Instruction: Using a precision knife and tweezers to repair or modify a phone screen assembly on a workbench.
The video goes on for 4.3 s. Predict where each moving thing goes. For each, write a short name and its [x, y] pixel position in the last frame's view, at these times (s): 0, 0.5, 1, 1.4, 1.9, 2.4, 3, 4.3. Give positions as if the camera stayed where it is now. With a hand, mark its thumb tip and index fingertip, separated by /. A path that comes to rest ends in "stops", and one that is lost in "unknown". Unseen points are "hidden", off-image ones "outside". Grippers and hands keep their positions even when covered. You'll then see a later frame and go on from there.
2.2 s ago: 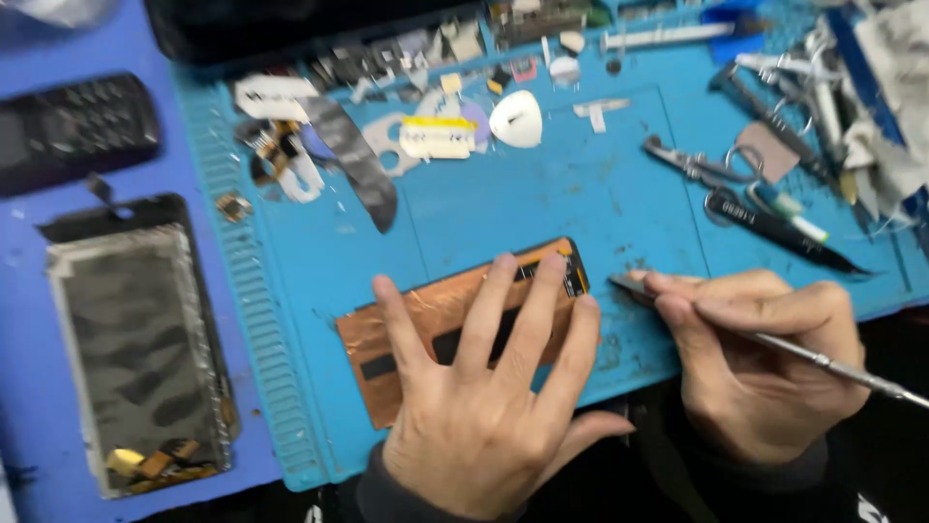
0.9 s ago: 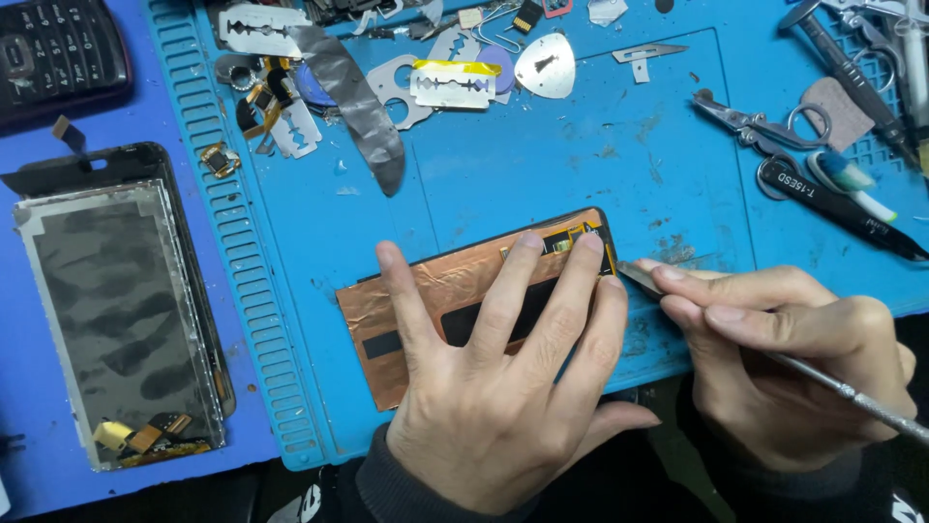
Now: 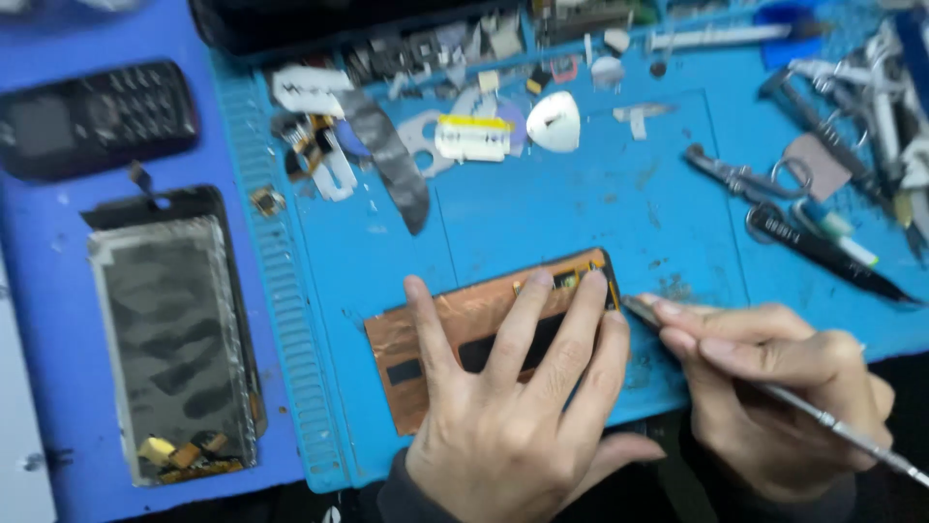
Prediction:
silver metal precision knife: [791, 400] [678, 331] [621, 297] [625, 296] [626, 300] [630, 302] [812, 400] [632, 288]
left hand: [669, 434]/[625, 315] [613, 314]/[618, 310] [614, 320]/[608, 320] [609, 316]/[606, 319] [602, 318]/[607, 325] [609, 331]/[621, 335] [693, 486]/[635, 340] [610, 312]/[622, 312]

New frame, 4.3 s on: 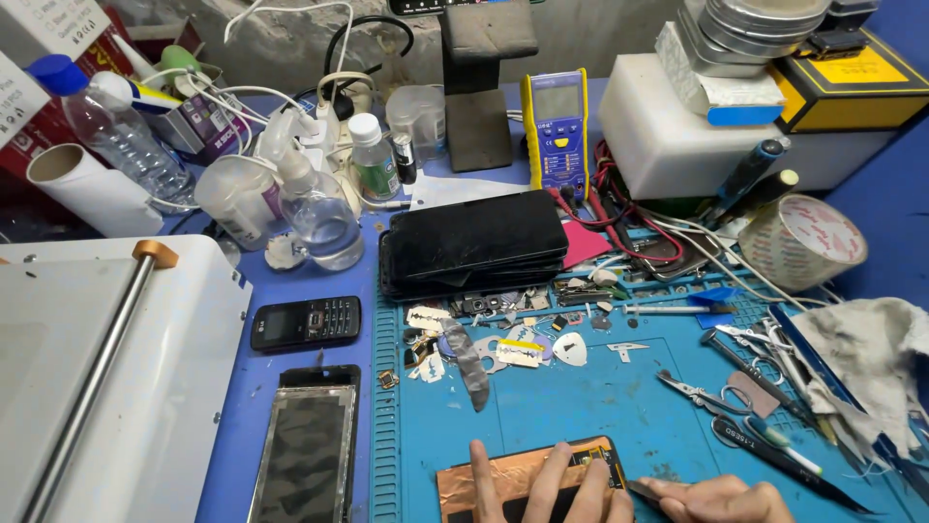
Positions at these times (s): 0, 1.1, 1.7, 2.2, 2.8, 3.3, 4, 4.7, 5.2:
silver metal precision knife: [644, 491] [645, 491] [645, 491] [645, 484] [644, 489] [647, 495] outside outside outside
right hand: [682, 519]/[694, 516] [678, 516]/[699, 512] [674, 515]/[697, 507] [670, 509]/[702, 500] [672, 515]/[694, 509] outside/[682, 521] outside/[693, 510] stops

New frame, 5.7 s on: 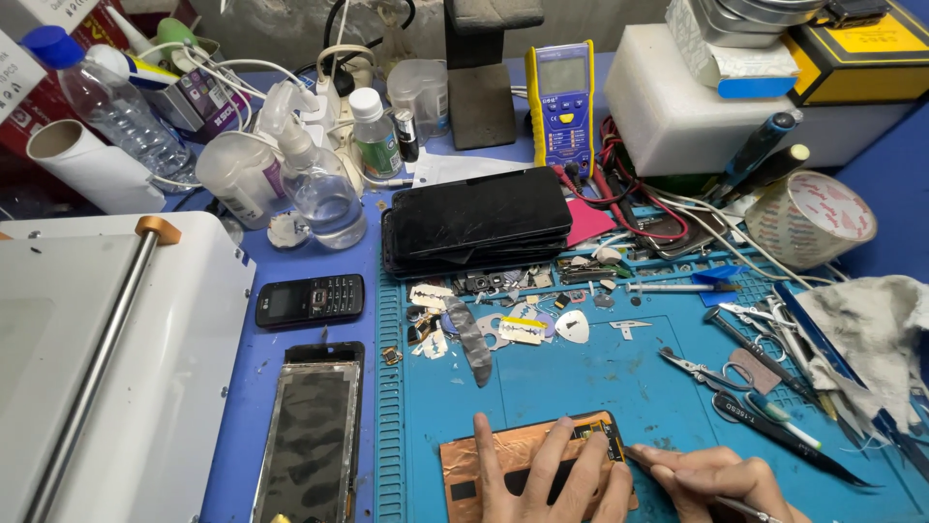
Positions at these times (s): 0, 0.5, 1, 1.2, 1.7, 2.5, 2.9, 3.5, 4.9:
silver metal precision knife: [726, 503] [727, 507] [729, 504] [733, 504] [790, 462] [693, 433] stops
black curved tweezers: [785, 437] [785, 437] [785, 437] [785, 437] [785, 437] [785, 437] [794, 473] [828, 491] [753, 458]
left hand: [612, 478]/[622, 465] [613, 481]/[619, 467] [620, 488]/[621, 465] [618, 489]/[623, 464] [619, 497]/[623, 472] [628, 508]/[621, 481] [623, 507]/[618, 484] [634, 510]/[619, 480] [628, 519]/[621, 482]
right hand: [664, 478]/[690, 479] [671, 487]/[690, 479] [664, 475]/[693, 476] [664, 476]/[694, 480] [761, 462]/[767, 425] [763, 438]/[748, 405] [765, 423]/[771, 409] [819, 454]/[792, 450] [702, 482]/[713, 446]

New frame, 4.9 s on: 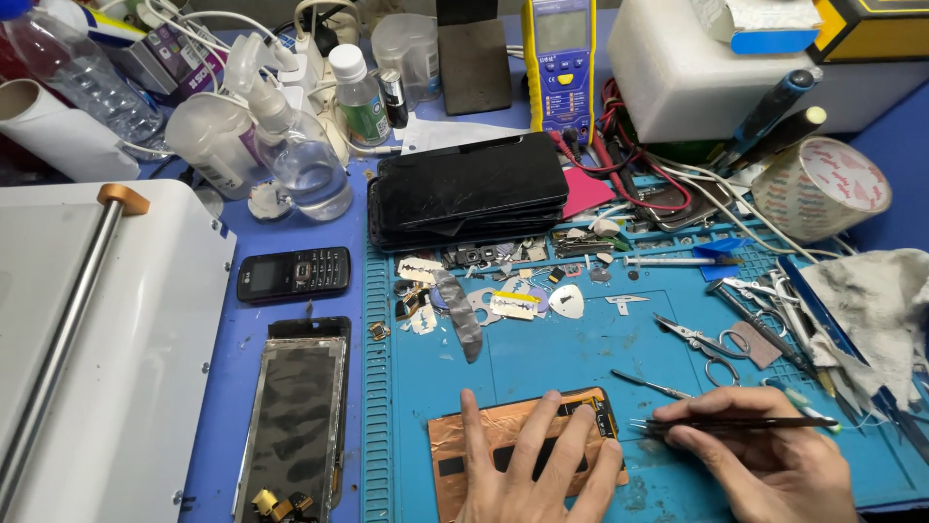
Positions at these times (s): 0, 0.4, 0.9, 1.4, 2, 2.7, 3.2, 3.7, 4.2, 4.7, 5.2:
black curved tweezers: [740, 423] [707, 419] [652, 394] [641, 396] [679, 438] [664, 407] [669, 416] [682, 426] [689, 430] [695, 440] [703, 450]
left hand: [612, 477]/[607, 443] [601, 470]/[599, 451] outside/[605, 440] outside/[610, 435] outside/[613, 435] outside/[613, 435] [652, 522]/[611, 434] outside/[613, 437] stops
right hand: [688, 442]/[702, 407] [683, 445]/[698, 421] [683, 446]/[718, 424] [670, 447]/[699, 422] [664, 470]/[679, 470] [666, 453]/[701, 421] [658, 443]/[694, 428] [660, 441]/[697, 426] [666, 454]/[703, 435] stops

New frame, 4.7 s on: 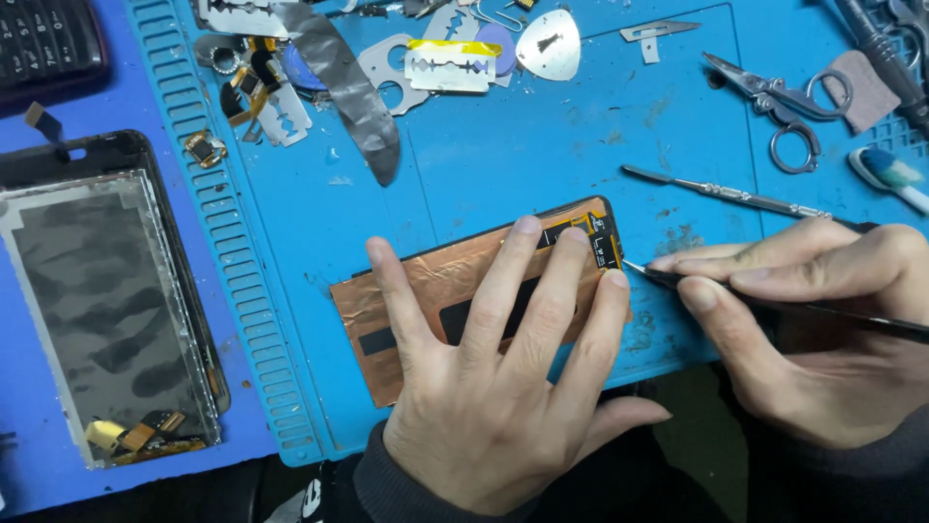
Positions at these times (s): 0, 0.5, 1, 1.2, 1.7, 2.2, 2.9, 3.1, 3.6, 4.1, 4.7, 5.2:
silver metal precision knife: [764, 202] [764, 202] [764, 202] [764, 202] [764, 202] outside [845, 476] [832, 482] [815, 457] [798, 458] [795, 476] [799, 467]
black curved tweezers: [798, 305] [795, 309] [797, 300] [851, 262] [786, 161] stops
left hand: [671, 402]/[621, 278] [670, 403]/[618, 280] [668, 398]/[615, 278] [669, 409]/[612, 285] [665, 427]/[609, 294] [669, 426]/[613, 283] [677, 409]/[635, 286] [656, 395]/[637, 288] [654, 384]/[641, 286] [652, 382]/[637, 285] [644, 385]/[634, 288] [640, 386]/[629, 291]
right hand: [690, 290]/[773, 263] [687, 285]/[762, 259] [692, 272]/[769, 249] [853, 234]/[844, 196] [798, 235]/[777, 195] [896, 316]/[791, 277] [668, 331]/[692, 333] [662, 374]/[677, 342] [655, 364]/[684, 339] [649, 330]/[670, 327] [652, 326]/[670, 332] [642, 298]/[672, 326]

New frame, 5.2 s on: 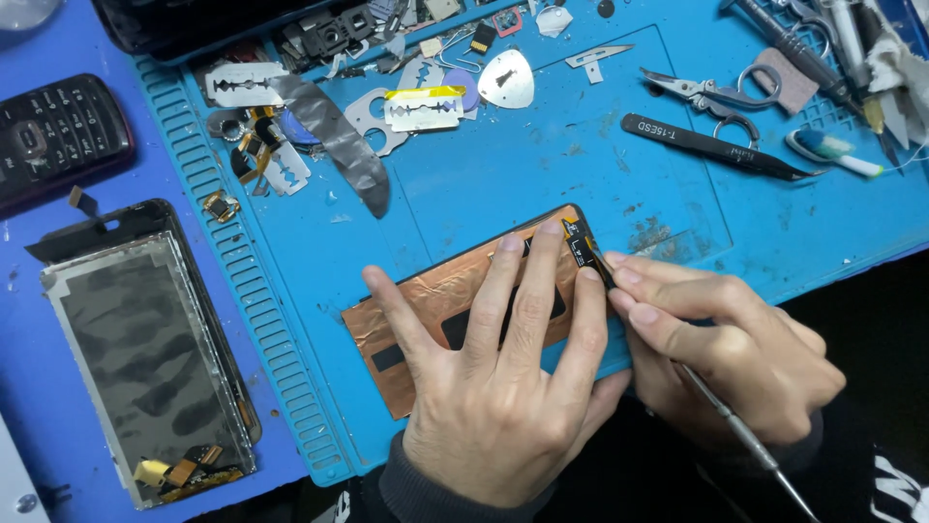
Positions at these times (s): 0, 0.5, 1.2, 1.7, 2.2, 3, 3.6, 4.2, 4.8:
silver metal precision knife: [708, 397] [743, 375] [807, 294] [786, 310] [779, 325] [766, 332] [760, 341] [759, 339] [753, 345]
right hand: [607, 287]/[635, 308] [617, 275]/[651, 293] [681, 256]/[752, 252] [653, 273]/[726, 281] [645, 277]/[719, 284] [633, 275]/[699, 289] [629, 281]/[694, 301] [625, 284]/[693, 304] [623, 282]/[681, 305]

